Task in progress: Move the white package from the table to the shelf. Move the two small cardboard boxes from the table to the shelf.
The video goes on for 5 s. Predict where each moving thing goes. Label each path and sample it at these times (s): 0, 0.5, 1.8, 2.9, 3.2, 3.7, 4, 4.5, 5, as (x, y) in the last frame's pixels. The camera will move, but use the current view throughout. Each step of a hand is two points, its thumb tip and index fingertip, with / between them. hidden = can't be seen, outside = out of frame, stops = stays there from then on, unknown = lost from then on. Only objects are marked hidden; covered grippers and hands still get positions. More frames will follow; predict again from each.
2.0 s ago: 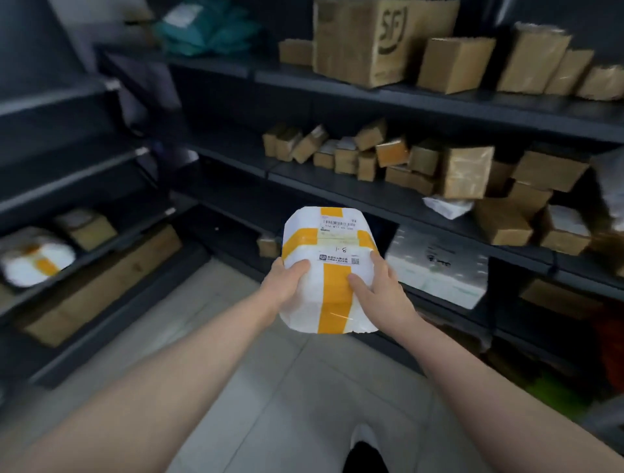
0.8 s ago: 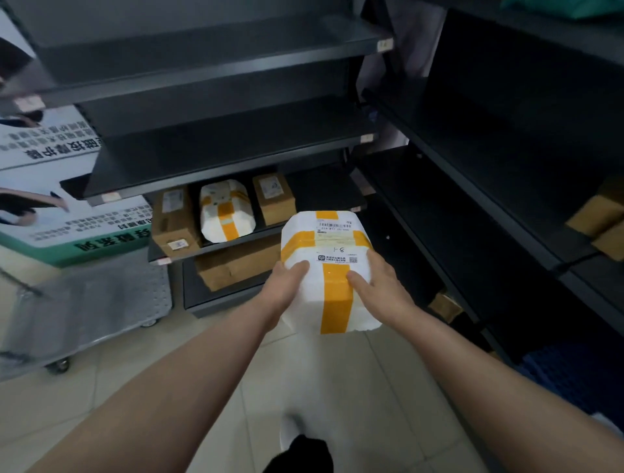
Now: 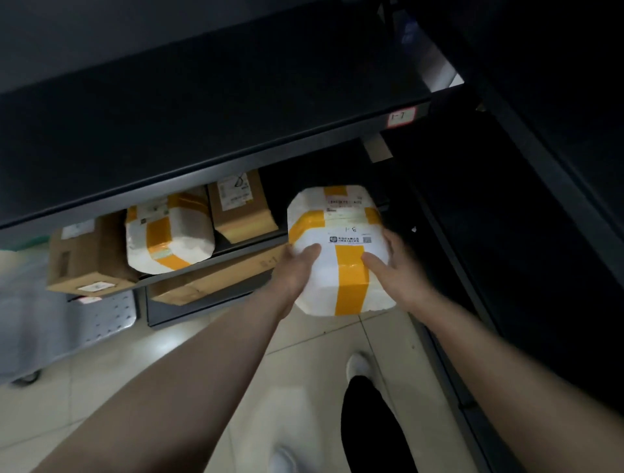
white package with yellow tape: (339, 251) (319, 207) (332, 197) (332, 197) hidden hidden hidden hidden hidden
left hand: (316, 245)/(315, 246) (330, 239)/(310, 206) (304, 270)/(301, 255) outside unknown
right hand: (363, 252)/(379, 223) (352, 233)/(341, 203) (355, 269)/(356, 253) unknown

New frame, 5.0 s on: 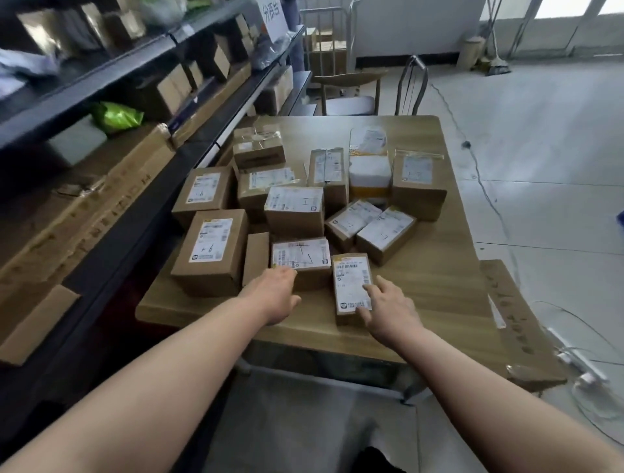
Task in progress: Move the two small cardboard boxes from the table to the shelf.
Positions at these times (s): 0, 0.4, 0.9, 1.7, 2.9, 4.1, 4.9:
small cardboard box with large handwriting on label: (301, 260) (301, 260) (306, 261) (329, 280) outside hidden hidden
small flat cardboard box with white label: (352, 287) (352, 278) (372, 290) (384, 298) outside hidden hidden
left hand: (301, 295)/(296, 269) (296, 280)/(291, 258) (303, 271)/(304, 240) (329, 317)/(315, 256) outside unknown
right hand: (355, 304)/(365, 279) (326, 301)/(345, 266) (364, 320)/(364, 280) (367, 332)/(377, 286) outside/(224, 460) unknown

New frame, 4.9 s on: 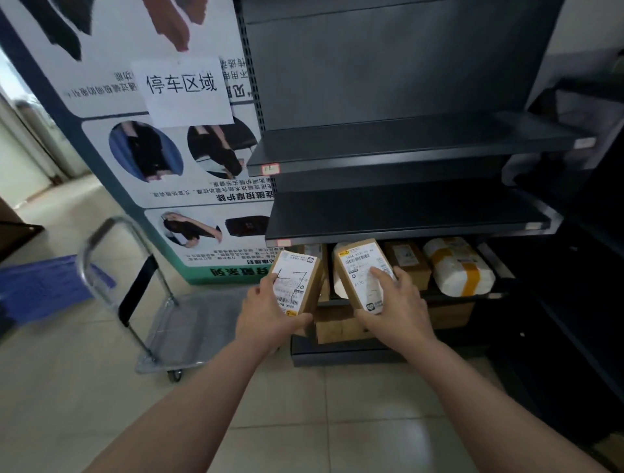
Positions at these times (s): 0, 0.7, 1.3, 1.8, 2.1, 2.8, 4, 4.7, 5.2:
small cardboard box with large handwriting on label: (296, 283) (287, 219) (286, 217) (286, 214) (288, 213) (288, 213) hidden hidden hidden
small flat cardboard box with white label: (366, 276) (330, 216) (324, 218) (322, 215) (323, 213) (323, 213) hidden hidden hidden
left hand: (310, 315)/(274, 273) (301, 224)/(276, 209) (290, 219)/(289, 197) (290, 218)/(293, 195) (305, 226)/(316, 206) (406, 315)/(421, 309) unknown
right hand: (356, 308)/(375, 262) (321, 225)/(333, 204) (322, 224)/(314, 212) (324, 222)/(315, 208) (337, 237)/(335, 221) (441, 377)/(459, 362) unknown

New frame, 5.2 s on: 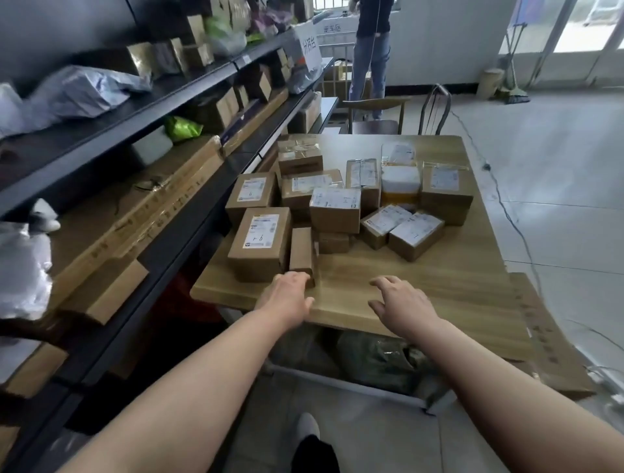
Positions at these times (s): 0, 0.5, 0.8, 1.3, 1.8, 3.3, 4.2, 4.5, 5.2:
small narrow cardboard box: (302, 254) (302, 254) (302, 254) (305, 250) (309, 254) (300, 316) hidden hidden hidden
small thick cardboard box marked 1-7: (335, 209) (335, 209) (334, 208) (350, 222) (381, 261) (345, 292) outside outside hidden
left hand: (314, 295)/(310, 271) (298, 220)/(297, 208) (295, 218)/(295, 206) (317, 242)/(312, 229) (312, 280)/(319, 256) (312, 343)/(281, 314) unknown
right hand: (369, 297)/(370, 277) (339, 218)/(344, 190) (337, 219)/(332, 185) (350, 236)/(355, 201) (377, 274)/(382, 244) (352, 319)/(343, 277) outside unknown

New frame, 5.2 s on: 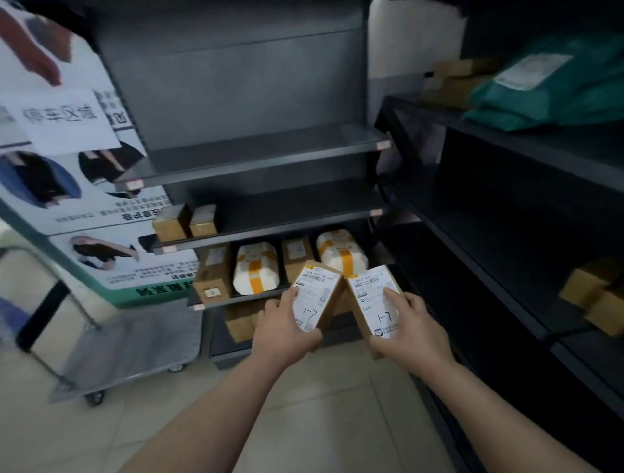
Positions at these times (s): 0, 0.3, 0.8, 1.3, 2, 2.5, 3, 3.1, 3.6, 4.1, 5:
small narrow cardboard box: (316, 296) (239, 256) (228, 223) (231, 210) (226, 211) (223, 207) (222, 210) (222, 210) hidden hidden hidden
small thick cardboard box marked 1-7: (376, 304) (310, 265) (280, 242) (274, 232) (268, 238) (269, 232) (267, 223) (267, 223) (267, 223) hidden hidden
left hand: (318, 333)/(293, 284) (243, 281)/(222, 249) (234, 240)/(214, 222) (240, 217)/(224, 211) (226, 224)/(229, 210) (223, 219)/(224, 203) (241, 228)/(241, 226) (253, 234)/(257, 230) (385, 330)/(396, 319) outside unknown
right hand: (370, 340)/(386, 286) (283, 275)/(300, 237) (260, 230)/(272, 205) (253, 211)/(266, 193) (250, 213)/(245, 199) (252, 218)/(251, 194) (271, 237)/(281, 223) (284, 244)/(294, 231) (414, 390)/(442, 382) outside unknown

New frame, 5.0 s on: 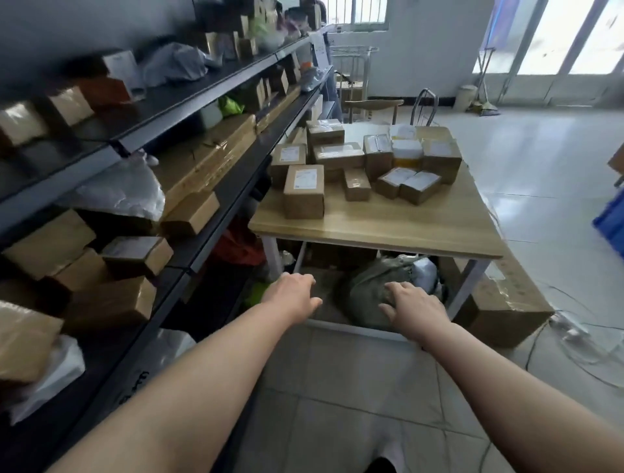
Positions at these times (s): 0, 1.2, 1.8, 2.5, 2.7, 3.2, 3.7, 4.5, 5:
small cardboard box with white label: (395, 181) (395, 181) (395, 181) (395, 185) (393, 193) (393, 204) (357, 221) outside outside
small cardboard box with white label: (420, 186) (420, 186) (424, 182) (437, 193) (434, 193) (434, 198) (389, 206) (223, 389) outside
left hand: (322, 296)/(313, 278) (395, 180)/(390, 173) (387, 181)/(384, 171) (397, 193)/(392, 181) (398, 202)/(391, 183) (402, 214)/(390, 196) (374, 232)/(349, 214) outside outside
right hand: (379, 301)/(386, 284) (428, 193)/(433, 189) (407, 190)/(406, 183) (436, 199)/(439, 189) (437, 201)/(436, 187) (441, 208)/(434, 192) (404, 218)/(391, 198) (264, 401)/(215, 373) outside

